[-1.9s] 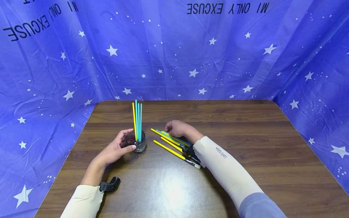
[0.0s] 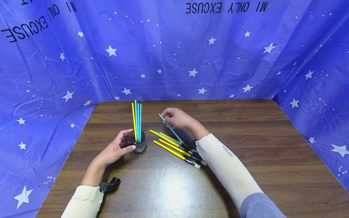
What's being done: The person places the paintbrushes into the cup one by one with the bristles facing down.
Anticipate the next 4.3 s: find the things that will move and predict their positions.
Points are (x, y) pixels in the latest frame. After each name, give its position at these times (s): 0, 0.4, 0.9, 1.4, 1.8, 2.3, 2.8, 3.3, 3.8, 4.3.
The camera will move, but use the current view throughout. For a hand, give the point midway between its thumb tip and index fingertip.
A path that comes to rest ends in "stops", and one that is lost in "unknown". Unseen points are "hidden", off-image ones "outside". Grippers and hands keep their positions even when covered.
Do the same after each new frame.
thin teal paintbrush: (174, 132) (165, 130) (154, 120) (148, 113) (145, 122) (142, 125) stops
right hand: (163, 120) (156, 115) (151, 103) (151, 97) (146, 106) (143, 113) (154, 123) (165, 134) stops

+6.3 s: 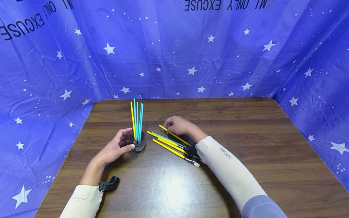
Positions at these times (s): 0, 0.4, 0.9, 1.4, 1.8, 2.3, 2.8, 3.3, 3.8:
slim yellow paintbrush: (178, 137) (172, 131) (161, 123) (151, 108) (145, 120) (143, 124) stops
right hand: (167, 130) (163, 121) (155, 108) (154, 95) (147, 106) (145, 114) (157, 126) (160, 135) (160, 136)

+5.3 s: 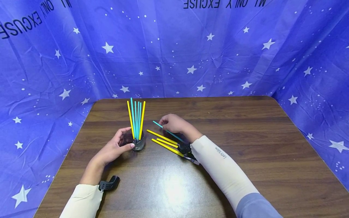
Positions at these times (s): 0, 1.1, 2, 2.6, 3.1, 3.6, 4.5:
teal paintbrush: (172, 134) (154, 116) (144, 121) stops
thick yellow paintbrush: (168, 140) (168, 140) (168, 140) (168, 140) (168, 140) (168, 139) (169, 132)
right hand: (162, 128) (154, 103) (146, 110) (149, 123) (154, 129) (154, 133) (155, 124)

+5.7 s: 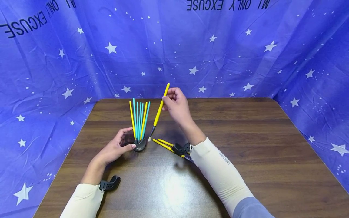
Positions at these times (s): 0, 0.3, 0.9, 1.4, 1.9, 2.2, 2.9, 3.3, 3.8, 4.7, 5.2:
thick yellow paintbrush: (159, 112) (155, 112) (147, 123) stops
wide yellow paintbrush: (172, 145) (172, 145) (172, 145) (172, 145) (172, 145) (172, 145) (172, 145) (180, 150) (180, 145) (169, 130) (164, 115)
right hand: (163, 96) (161, 99) (149, 112) (146, 121) (151, 131) (156, 137) (162, 141) (163, 143) (162, 137) (162, 111) (171, 96)

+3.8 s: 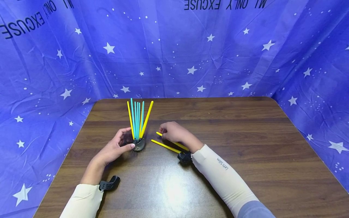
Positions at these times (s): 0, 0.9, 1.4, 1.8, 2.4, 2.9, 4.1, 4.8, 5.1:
wide yellow paintbrush: (178, 144) (167, 129) (162, 114) (153, 117) (145, 126) stops
yellow paintbrush with blue ferrule: (175, 150) (175, 150) (175, 150) (175, 150) (175, 150) (175, 150) (175, 155) (181, 150) (180, 143)
right hand: (161, 136) (160, 111) (169, 95) (163, 101) (150, 115) (157, 128) (169, 135) (170, 131) (168, 124)

